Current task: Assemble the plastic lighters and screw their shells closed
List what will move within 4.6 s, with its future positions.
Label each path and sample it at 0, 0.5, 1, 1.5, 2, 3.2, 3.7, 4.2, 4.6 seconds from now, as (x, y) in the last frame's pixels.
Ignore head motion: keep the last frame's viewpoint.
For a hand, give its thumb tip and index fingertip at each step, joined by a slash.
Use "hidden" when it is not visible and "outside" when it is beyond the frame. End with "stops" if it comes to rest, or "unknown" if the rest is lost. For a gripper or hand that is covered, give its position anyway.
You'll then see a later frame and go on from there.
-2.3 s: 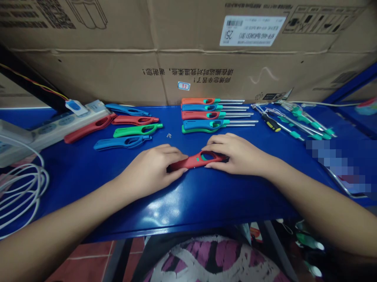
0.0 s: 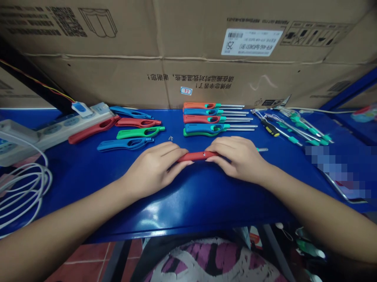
red lighter: (205, 156) (204, 166) (205, 157) (204, 152) (201, 144) (204, 155) (206, 157) (204, 160) (210, 164)
black and yellow screwdriver: (268, 126) (268, 126) (268, 126) (268, 126) (268, 126) (268, 126) (283, 114) (303, 98) (196, 108)
left hand: (190, 164)/(190, 156) (194, 174)/(190, 163) (189, 168)/(184, 159) (186, 161)/(185, 155) (181, 153)/(182, 145) (189, 164)/(188, 160) (187, 166)/(189, 152) (179, 167)/(184, 159) (188, 174)/(195, 161)
right hand: (208, 159)/(207, 155) (204, 177)/(200, 163) (211, 159)/(208, 154) (211, 164)/(209, 151) (224, 146)/(223, 145) (214, 155)/(213, 156) (245, 129)/(247, 126) (289, 101)/(303, 107) (210, 99)/(211, 103)

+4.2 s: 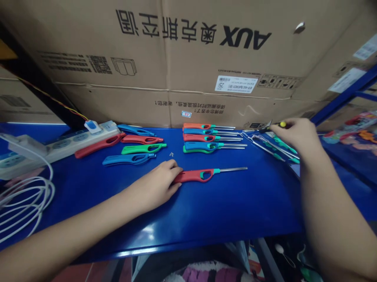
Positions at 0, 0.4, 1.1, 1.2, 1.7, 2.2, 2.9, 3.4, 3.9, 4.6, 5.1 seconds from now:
red lighter: (202, 175) (208, 178) (206, 178) (206, 178) (209, 179) (210, 176) (210, 176) (210, 176) (210, 176) (207, 178) (205, 178)
black and yellow screwdriver: (277, 126) (201, 135) (183, 138) (182, 138) (210, 140) (210, 153) (212, 154) (210, 166) (208, 160) (205, 157) (200, 161)
small screw: hidden hidden hidden hidden (181, 158) (183, 176) (186, 177) (192, 192) (192, 184) (188, 175) (188, 178)
left hand: (180, 181)/(184, 174) (188, 188)/(194, 176) (187, 187)/(194, 175) (187, 187)/(194, 175) (191, 189)/(197, 174) (189, 179)/(191, 177) (189, 181)/(191, 181) (196, 199)/(199, 200) (194, 190)/(196, 190) (190, 188)/(194, 174) (191, 188)/(194, 176)
right hand: (269, 127)/(279, 132) (208, 126)/(208, 128) (185, 136)/(185, 135) (188, 132)/(188, 131) (220, 126)/(216, 132) (215, 137)/(216, 145) (218, 138)/(220, 142) (211, 168)/(205, 159) (207, 169)/(213, 135) (202, 162)/(208, 135) (201, 170)/(199, 141)

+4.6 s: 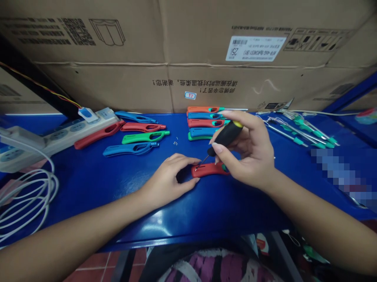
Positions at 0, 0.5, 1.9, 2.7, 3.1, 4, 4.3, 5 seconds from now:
black and yellow screwdriver: (217, 146) (211, 151) (202, 151) stops
left hand: (198, 179)/(202, 164) (198, 179)/(202, 167) (197, 180)/(198, 173) stops
right hand: (213, 151)/(221, 116) (211, 161)/(209, 125) (207, 142)/(192, 121) (204, 145)/(190, 124) (204, 148)/(190, 128) (204, 150)/(188, 125) (204, 145)/(190, 125) (201, 148)/(191, 128)

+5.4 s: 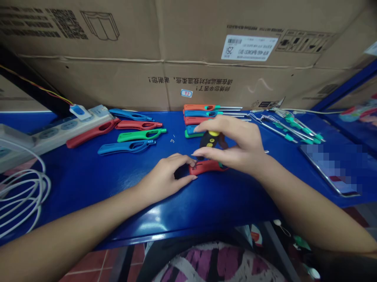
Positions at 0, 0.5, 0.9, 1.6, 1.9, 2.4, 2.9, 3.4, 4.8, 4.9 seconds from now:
red lighter: (216, 165) (216, 164) (215, 166) (215, 166) (215, 165) (214, 165) (212, 165) (212, 164) (212, 101) (212, 102)
black and yellow screwdriver: (205, 144) (201, 144) (202, 145) hidden hidden (205, 148) hidden hidden (280, 114) (275, 115)
left hand: (195, 176)/(195, 169) (195, 176)/(195, 170) (195, 176)/(195, 169) (196, 176)/(196, 170) (196, 176)/(195, 170) (196, 176)/(197, 169) (195, 176)/(198, 169) (195, 175)/(200, 169) (199, 105)/(195, 106) (199, 106)/(196, 104)
right hand: (198, 153)/(189, 131) (210, 136)/(189, 119) (200, 152)/(188, 130) (202, 148)/(190, 133) (201, 144)/(186, 124) (202, 145)/(188, 132) (204, 143)/(186, 128) (200, 166)/(203, 152) (269, 114)/(272, 114) (265, 118)/(267, 118)

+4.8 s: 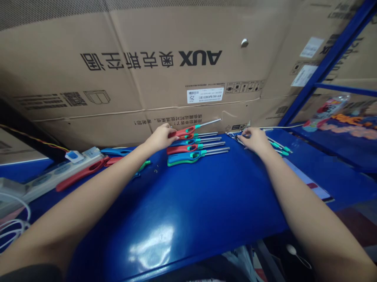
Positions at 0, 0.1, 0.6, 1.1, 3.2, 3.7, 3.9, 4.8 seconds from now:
black and yellow screwdriver: (243, 137) (241, 138) (238, 142) (240, 148) stops
blue lighter shell half: (117, 151) (117, 151) (117, 151) (117, 151) (117, 151) (117, 151) (117, 151) (125, 150)
blue lighter shell half: (117, 154) (117, 154) (117, 154) (117, 154) (117, 154) (117, 154) (117, 154) (125, 153)
right hand: (238, 136)/(241, 136) (237, 140)/(239, 139) (234, 146)/(237, 144) (212, 153)/(211, 154) (209, 153)/(206, 149) (208, 154)/(204, 148) (209, 152)/(205, 147) (211, 150)/(204, 150)

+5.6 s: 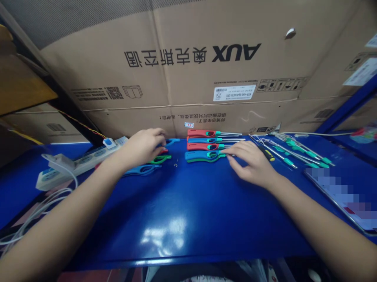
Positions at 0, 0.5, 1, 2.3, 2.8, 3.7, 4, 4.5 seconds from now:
blue lighter shell half: (165, 142) (201, 190) (204, 167) (197, 176) stops
blue lighter shell half: (165, 144) (201, 193) (200, 183) (206, 198) (196, 190) (200, 190) stops
metal nozzle tube with wires: hidden hidden hidden (280, 138) (233, 154) (224, 193) (223, 193) (221, 191)
left hand: (164, 149)/(164, 149) (197, 200)/(202, 187) (189, 188)/(192, 169) (195, 206)/(200, 193) (191, 194)/(193, 179) (195, 189)/(198, 187) stops
right hand: (229, 158)/(221, 156) (213, 196)/(212, 195) (222, 164)/(225, 166) (273, 142)/(275, 142) (237, 159)/(240, 156) (227, 198)/(231, 195) (228, 197)/(234, 197) (229, 194)/(234, 196)

